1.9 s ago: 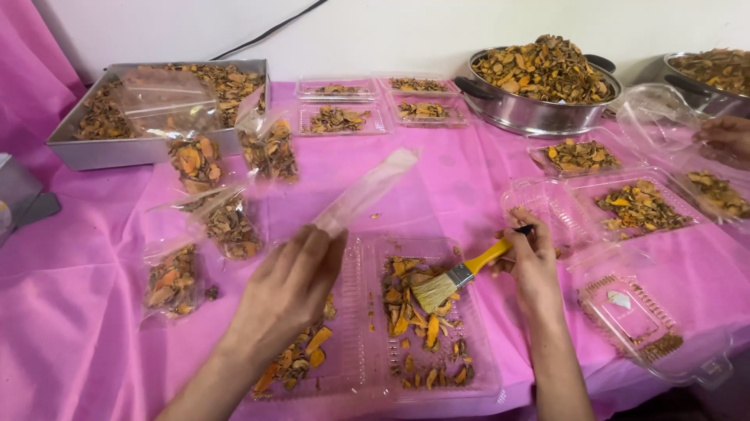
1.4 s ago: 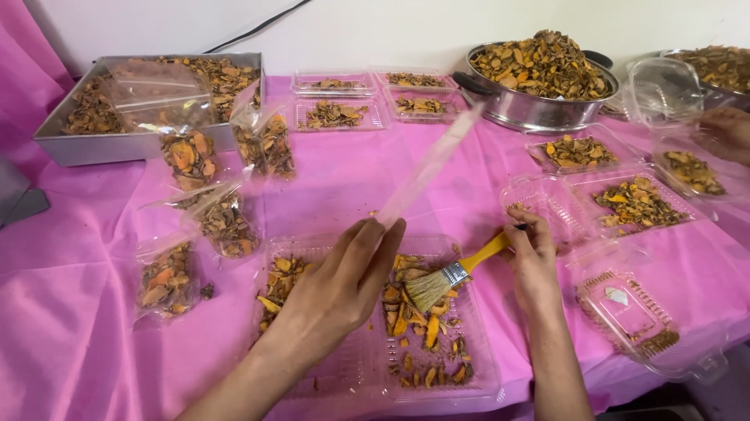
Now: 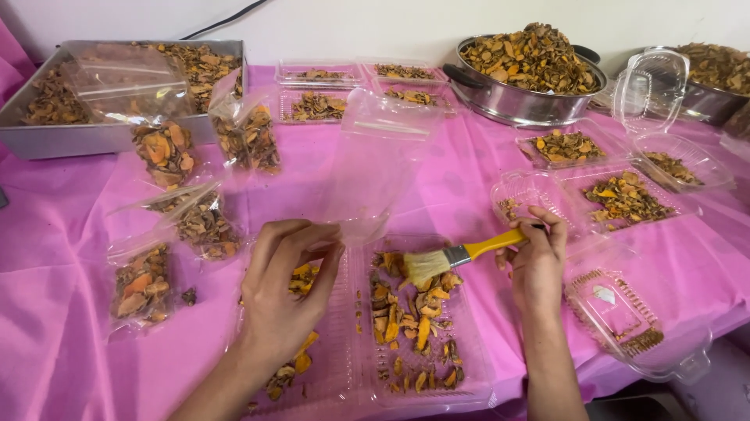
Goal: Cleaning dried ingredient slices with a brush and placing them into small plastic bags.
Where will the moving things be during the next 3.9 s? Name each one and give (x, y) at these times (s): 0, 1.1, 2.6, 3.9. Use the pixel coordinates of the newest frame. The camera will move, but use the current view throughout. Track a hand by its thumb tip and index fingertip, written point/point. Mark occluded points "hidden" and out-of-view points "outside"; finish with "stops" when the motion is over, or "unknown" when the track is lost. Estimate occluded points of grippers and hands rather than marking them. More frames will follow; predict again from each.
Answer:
yellow-handled brush: (462, 253) (513, 253) (434, 186) (441, 188)
small clear zip bag: (377, 164) (386, 176) (346, 160) (367, 182)
left hand: (334, 247)/(333, 228) (332, 260)/(338, 238) (311, 249)/(312, 214) (326, 258)/(324, 222)
right hand: (524, 226)/(532, 212) (544, 212)/(526, 217) (398, 160)/(403, 117) (398, 161)/(419, 138)

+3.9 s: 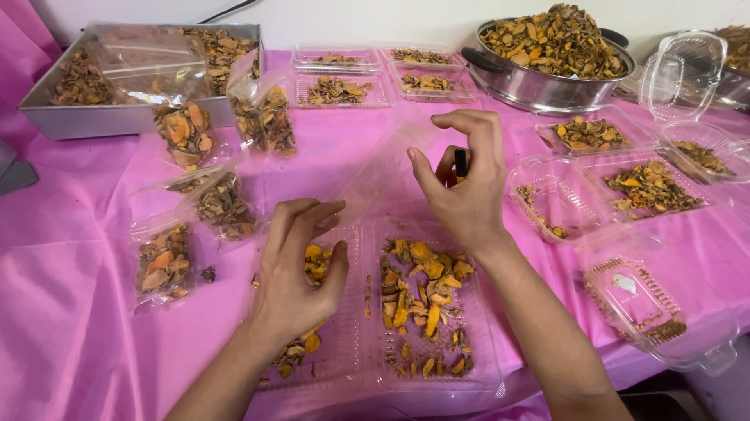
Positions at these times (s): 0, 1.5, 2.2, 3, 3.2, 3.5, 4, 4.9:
yellow-handled brush: (461, 173) (455, 188) (459, 197) (452, 203) (451, 207) (456, 207) (467, 222) (452, 228)
small clear zip bag: (384, 166) (372, 177) (355, 172) (366, 184) (364, 191) (366, 192) (378, 196) (368, 212)
left hand: (342, 243)/(341, 206) (321, 239)/(320, 204) (287, 212)/(285, 196) (296, 215)/(302, 218) (302, 215)/(308, 223) (313, 224)/(319, 231) (321, 230)/(322, 227) (352, 246)/(261, 181)
right hand: (416, 145)/(439, 121) (405, 173)/(406, 167) (408, 184)/(401, 192) (408, 196)/(400, 190) (404, 202)/(395, 203) (411, 190)/(410, 213) (410, 227)/(408, 213) (395, 231)/(393, 217)

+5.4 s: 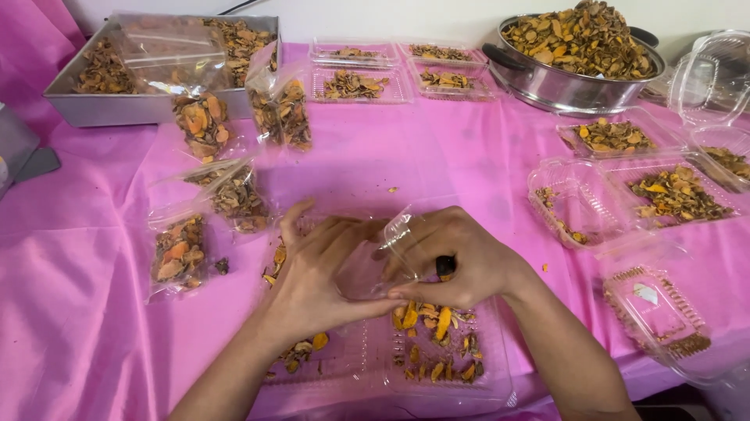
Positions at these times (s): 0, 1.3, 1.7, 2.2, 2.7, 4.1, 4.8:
yellow-handled brush: (445, 268) (466, 192) stops
small clear zip bag: (381, 255) (377, 244) (373, 238) (364, 236) (368, 243) (371, 249) (375, 251)
open clear clamshell tray of dried slices: (377, 318) (377, 318) (378, 306) (372, 289) stops
handful of dried orange slices: hidden hidden hidden (421, 233) (417, 248) (417, 238) (412, 234)
left hand: (406, 302)/(382, 240) (374, 260)/(372, 209) (368, 255)/(364, 204) (357, 263)/(356, 204) (358, 263)/(366, 209) (374, 279)/(369, 214) (379, 282)/(377, 221)
right hand: (388, 296)/(388, 288) (463, 182)/(478, 152) (472, 239)/(429, 223) (442, 221)/(405, 193) (410, 292)/(398, 225) (422, 258)/(403, 228) (417, 261)/(416, 235)

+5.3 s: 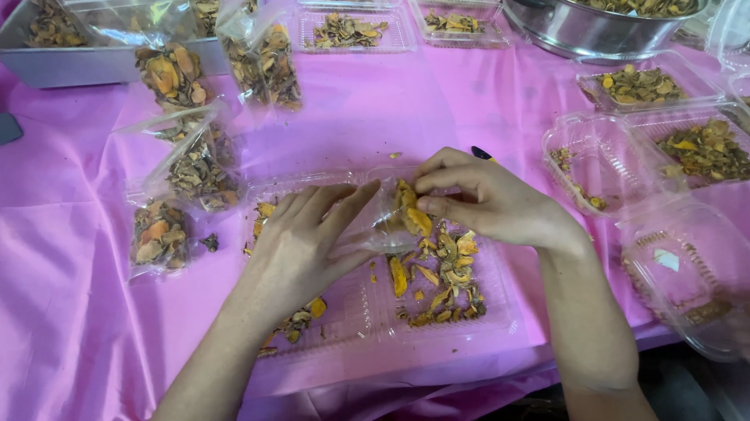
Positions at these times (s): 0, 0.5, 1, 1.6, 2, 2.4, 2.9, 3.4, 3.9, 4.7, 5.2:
small clear zip bag: (375, 220) (373, 213) (370, 207) (373, 208) (375, 206) (371, 207) (376, 206) (374, 209) (375, 212) (370, 202) (353, 196)
handful of dried orange slices: (408, 210) (395, 209) (392, 204) (384, 207) (386, 208) (379, 211) (381, 211) (380, 212) (380, 218) (378, 205) (329, 224)
handful of dried orange slices: hidden hidden hidden hidden hidden hidden hidden hidden (412, 262) (434, 221) (450, 204)
left hand: (380, 250)/(374, 185) (377, 243)/(365, 173) (379, 240)/(357, 169) (381, 248)/(364, 170) (382, 246)/(357, 165) (382, 243)/(355, 163) (385, 241)/(359, 166) (385, 244)/(359, 167) (386, 247)/(365, 171) (381, 236)/(353, 163) (378, 242)/(334, 151)
right hand: (425, 211)/(403, 200) (410, 204)/(400, 183) (409, 213)/(402, 162) (407, 199)/(408, 173) (412, 186)/(408, 177) (455, 162)/(444, 162) (472, 294)/(447, 223) (451, 236)/(432, 234) (400, 302)/(368, 221) (420, 240)/(412, 223) (441, 226)/(425, 200)

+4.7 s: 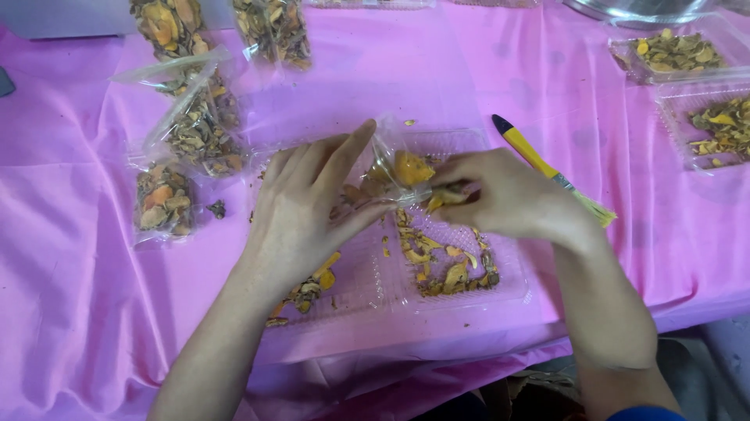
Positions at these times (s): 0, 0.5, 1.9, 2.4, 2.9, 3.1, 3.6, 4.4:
small clear zip bag: (384, 173) (367, 165) (397, 194) (399, 186) (392, 188) (390, 184) (390, 188) (376, 163)
handful of dried orange slices: (391, 177) (340, 196) hidden hidden hidden hidden hidden hidden
handful of dried orange slices: (449, 195) (467, 177) (443, 176) (432, 173) (392, 191) (373, 197) (364, 206) (347, 190)
left hand: (395, 210)/(367, 129) (392, 216)/(348, 114) (400, 230)/(401, 158) (397, 219)/(391, 149) (402, 222)/(390, 151) (402, 218)/(388, 148) (405, 222)/(386, 143) (388, 195)/(361, 116)
right hand: (433, 215)/(425, 197) (456, 201)/(441, 173) (425, 203)/(442, 178) (461, 188)/(421, 148) (440, 202)/(400, 200) (428, 239)/(384, 198) (434, 238)/(396, 205) (474, 161)/(462, 157)

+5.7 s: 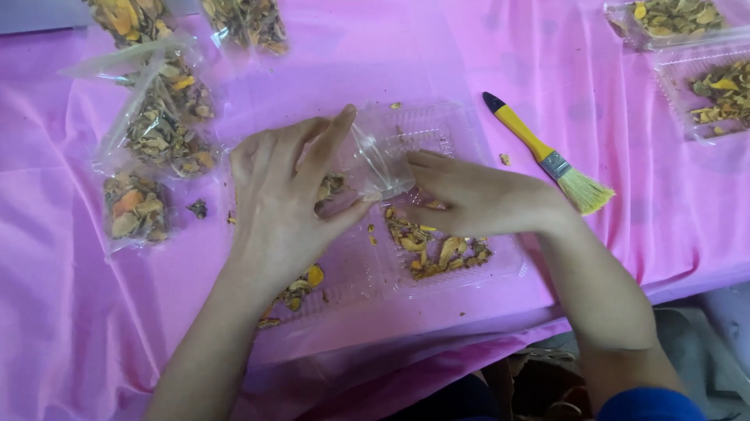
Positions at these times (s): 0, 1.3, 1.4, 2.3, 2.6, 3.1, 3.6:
small clear zip bag: (366, 164) (371, 172) (372, 170) (379, 173) (378, 175) (383, 178) (396, 186)
handful of dried orange slices: (428, 228) (426, 243) (433, 222) (416, 142) (407, 139) (397, 160) (398, 190)
left hand: (380, 196)/(345, 116) (378, 216)/(358, 124) (382, 220)/(358, 123) (390, 206)/(371, 133) (384, 209)/(373, 131) (392, 207)/(378, 132) (405, 227)/(392, 144)
right hand: (393, 217)/(381, 193) (418, 260)/(400, 249) (425, 237)/(408, 232) (414, 156)/(410, 126) (405, 160)/(408, 129) (410, 153)/(395, 137) (444, 125)/(456, 113)

